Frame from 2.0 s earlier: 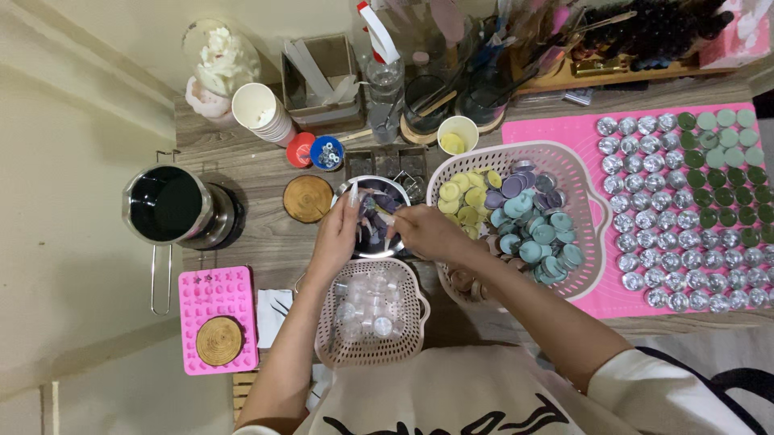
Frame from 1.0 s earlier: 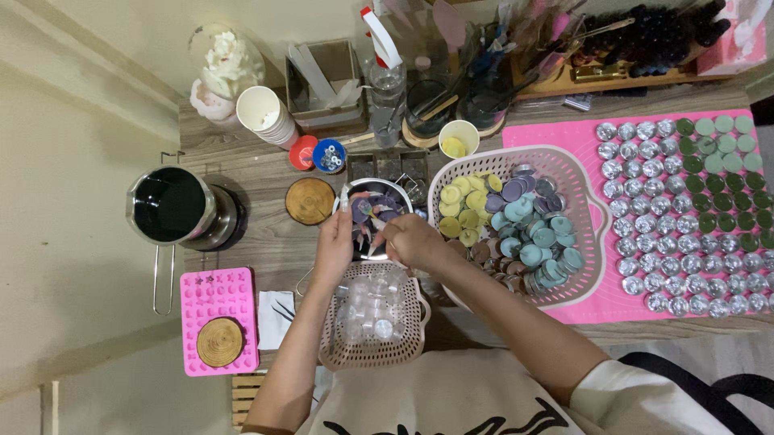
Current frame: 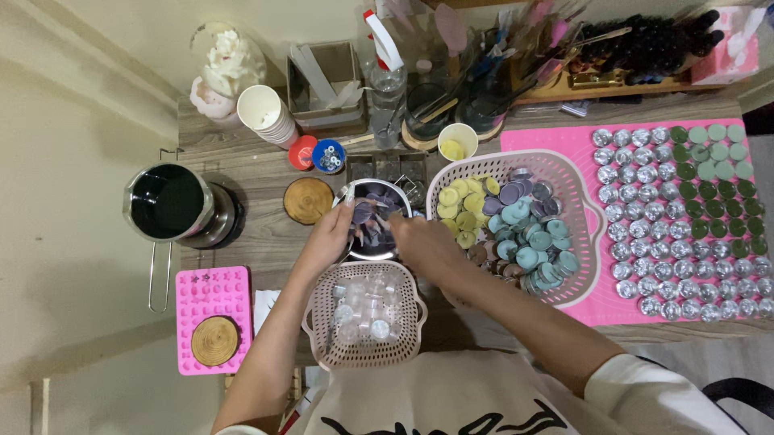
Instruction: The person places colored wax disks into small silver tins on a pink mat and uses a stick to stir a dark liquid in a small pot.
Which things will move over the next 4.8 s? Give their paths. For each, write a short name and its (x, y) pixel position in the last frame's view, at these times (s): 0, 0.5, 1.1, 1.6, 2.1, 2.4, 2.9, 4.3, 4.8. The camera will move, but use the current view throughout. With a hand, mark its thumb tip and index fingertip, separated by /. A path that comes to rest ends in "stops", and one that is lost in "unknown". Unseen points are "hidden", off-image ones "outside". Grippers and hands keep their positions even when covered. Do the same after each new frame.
small metal spatula with white handle: (385, 221) (385, 211) (383, 209) (390, 204) (378, 218) (379, 216) (392, 209) (427, 223) (399, 207)
left hand: (349, 201)/(371, 207) (349, 195)/(372, 199) (352, 201)/(368, 209) (340, 196)/(357, 206) (343, 194)/(358, 225) (349, 197)/(361, 227) (351, 197)/(365, 214) (376, 225)/(360, 196) (384, 233)/(364, 213)
right hand: (397, 229)/(397, 224) (395, 215)/(402, 219) (394, 210)/(400, 210) (416, 206)/(402, 197) (405, 223)/(395, 212) (402, 221)/(392, 205) (406, 224)/(398, 210) (427, 226)/(426, 217) (384, 212)/(388, 213)

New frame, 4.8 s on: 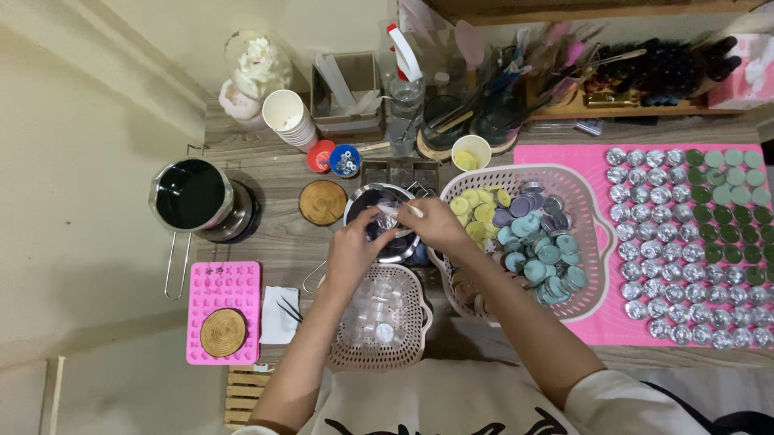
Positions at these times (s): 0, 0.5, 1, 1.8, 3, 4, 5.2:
small metal spatula with white handle: (411, 209) (417, 197) (427, 194) (390, 203) (475, 202) (630, 342) (690, 394)
small silver tealight tin: (387, 217) (394, 208) (403, 203) (379, 206) (442, 212) (604, 322) (602, 315)
small silver tin with purple wax: hidden hidden hidden hidden (343, 224) (343, 214) (334, 197)
left hand: (395, 234)/(377, 213) (381, 221)/(377, 203) (375, 209)/(378, 207) (373, 208)/(374, 202) (320, 195)/(341, 192) (331, 188)/(350, 191) (325, 167)/(342, 173)
right hand: (396, 213)/(401, 215) (406, 203)/(408, 209) (413, 199)/(413, 209) (393, 207)/(393, 209) (455, 218)/(456, 207) (605, 336)/(637, 350) (692, 384)/(675, 367)

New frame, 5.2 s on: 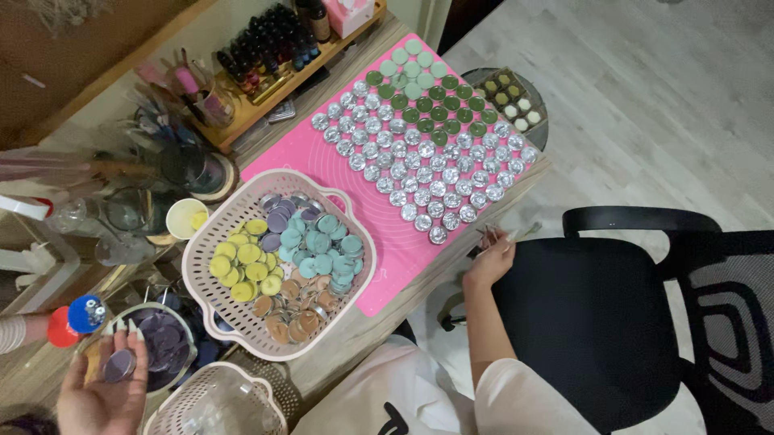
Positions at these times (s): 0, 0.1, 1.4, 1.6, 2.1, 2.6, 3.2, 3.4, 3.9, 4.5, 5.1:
small metal spatula with white handle: (515, 238) (508, 236) (523, 211) (535, 210) (535, 194) (211, 287) outside outside outside outside outside
small silver tin with purple wax: (118, 365) (115, 363) (114, 367) (118, 363) (101, 372) (68, 409) outside outside outside outside outside
left hand: (75, 355)/(108, 338) (72, 353)/(107, 337) (66, 342)/(110, 321) (68, 336)/(111, 315) (58, 359)/(85, 327) (32, 422)/(47, 392) outside outside outside outside outside
right hand: (509, 232)/(495, 227) (509, 230)/(495, 223) (515, 211)/(501, 206) (524, 209)/(511, 204) (522, 192)/(510, 187) (206, 295)/(211, 296) outside outside outside outside outside

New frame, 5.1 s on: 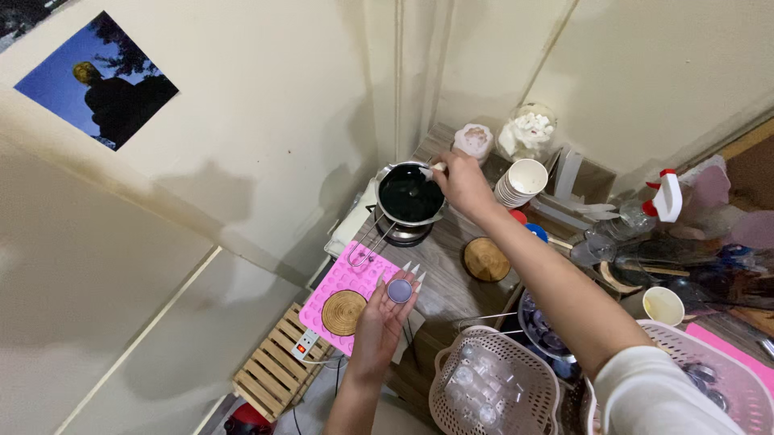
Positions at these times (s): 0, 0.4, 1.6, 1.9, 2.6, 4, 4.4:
small metal spatula with white handle: (434, 169) (437, 185) (437, 172) (422, 177) (452, 208) (407, 332) (402, 338)
small silver tin with purple wax: (399, 290) (396, 290) (394, 293) (394, 292) (394, 287) (312, 289) (326, 289)
left hand: (378, 284)/(402, 275) (376, 282)/(400, 272) (379, 286)/(396, 276) (377, 283)/(393, 273) (373, 283)/(395, 273) (293, 289)/(311, 271) (307, 289)/(328, 273)
right hand: (435, 173)/(436, 163) (435, 186)/(436, 180) (437, 172)/(436, 167) (421, 179)/(420, 172) (454, 214)/(449, 200) (410, 352)/(403, 334) (410, 354)/(405, 337)

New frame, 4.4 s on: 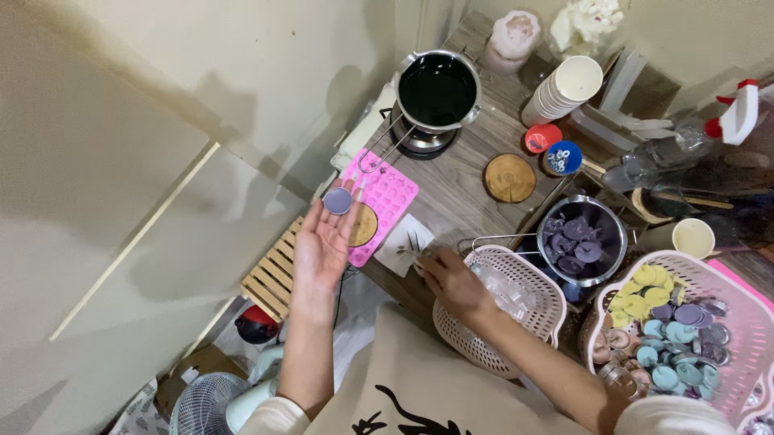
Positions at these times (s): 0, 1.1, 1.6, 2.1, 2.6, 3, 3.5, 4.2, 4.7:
small metal spatula with white handle: (416, 256) (627, 309) (648, 305) (650, 302) (648, 304) (650, 305) (677, 309) (635, 289) (630, 286)
small silver tin with purple wax: (337, 201) (544, 231) (556, 243) (548, 245) (554, 244) (553, 245) (549, 244) (587, 242) (609, 248)
left hand: (317, 199)/(339, 183) (532, 219)/(554, 221) (544, 234)/(562, 232) (538, 236)/(556, 232) (543, 235)/(562, 233) (543, 237)/(561, 233) (540, 235)/(558, 234) (581, 228)/(595, 224) (613, 229)/(614, 232)
right hand: (423, 272)/(419, 255) (636, 340)/(620, 321) (645, 313)/(655, 305) (645, 311)/(659, 305) (641, 313)/(657, 305) (642, 315)/(658, 307) (672, 319)/(685, 311) (651, 316)/(631, 295) (644, 304)/(620, 302)

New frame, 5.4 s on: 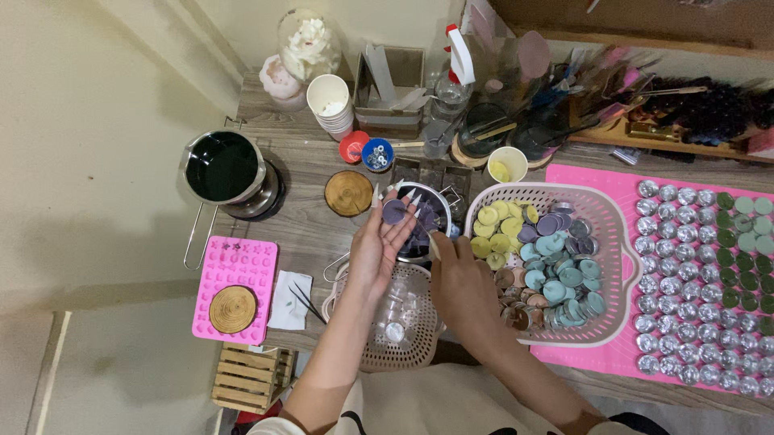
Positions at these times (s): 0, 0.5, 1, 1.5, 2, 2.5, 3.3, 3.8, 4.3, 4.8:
small metal spatula with white handle: (432, 244) (425, 248) (420, 246) (422, 247) (421, 242) (427, 233) (444, 234) (443, 235) (452, 233) (455, 223)
small silver tin with purple wax: (394, 213) (394, 214) (398, 213) (400, 215) (404, 215) (397, 208) (406, 211) (409, 215) (412, 206) (418, 208)
left hand: (374, 204)/(396, 194) (379, 206)/(394, 194) (386, 205)/(401, 197) (393, 205)/(407, 198) (395, 206)/(408, 198) (392, 204)/(400, 193) (402, 201)/(410, 197) (404, 203)/(413, 192) (412, 212)/(420, 190) (416, 217)/(421, 193)
right hand: (437, 264)/(438, 237) (427, 268)/(431, 236) (426, 266)/(431, 250) (431, 262)/(435, 258) (427, 255)/(435, 259) (432, 242)/(434, 239) (446, 246)/(449, 247) (443, 244)/(444, 246) (450, 239)/(446, 238) (458, 229)/(449, 220)

